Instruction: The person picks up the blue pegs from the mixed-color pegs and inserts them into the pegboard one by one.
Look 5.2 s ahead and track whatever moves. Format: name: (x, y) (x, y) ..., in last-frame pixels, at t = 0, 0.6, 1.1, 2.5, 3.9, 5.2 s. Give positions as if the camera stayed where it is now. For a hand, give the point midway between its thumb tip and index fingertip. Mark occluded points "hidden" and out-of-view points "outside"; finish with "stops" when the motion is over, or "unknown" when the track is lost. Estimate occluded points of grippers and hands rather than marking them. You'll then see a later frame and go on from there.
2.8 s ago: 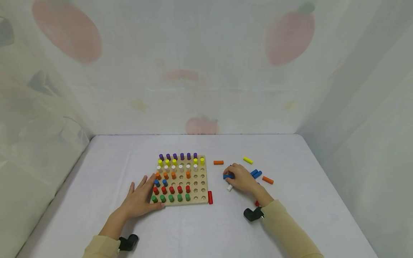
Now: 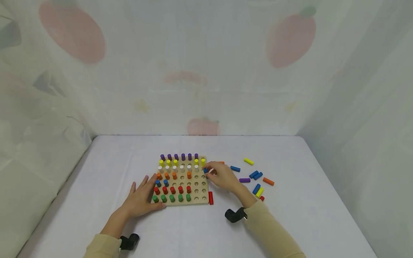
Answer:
blue peg: (206, 171) (196, 173) (188, 175) (175, 180) stops
right hand: (199, 172) (189, 174) (181, 176) (168, 182) stops

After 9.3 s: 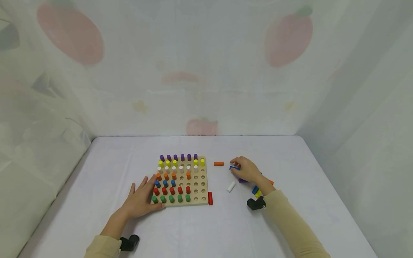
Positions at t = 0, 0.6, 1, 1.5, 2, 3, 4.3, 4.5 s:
blue peg: (234, 168) (234, 167) (234, 167) (233, 167) (231, 166) (216, 166) (200, 170) hidden
right hand: (226, 168) (227, 169) (227, 169) (227, 169) (224, 167) (211, 168) (193, 172) unknown

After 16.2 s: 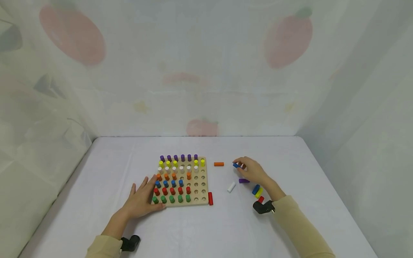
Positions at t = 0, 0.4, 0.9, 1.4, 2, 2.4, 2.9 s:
blue peg: (236, 166) (230, 165) (223, 167) (216, 169) (206, 172) (201, 174) (195, 177)
right hand: (231, 167) (224, 166) (217, 168) (209, 171) (199, 174) (193, 176) (188, 178)

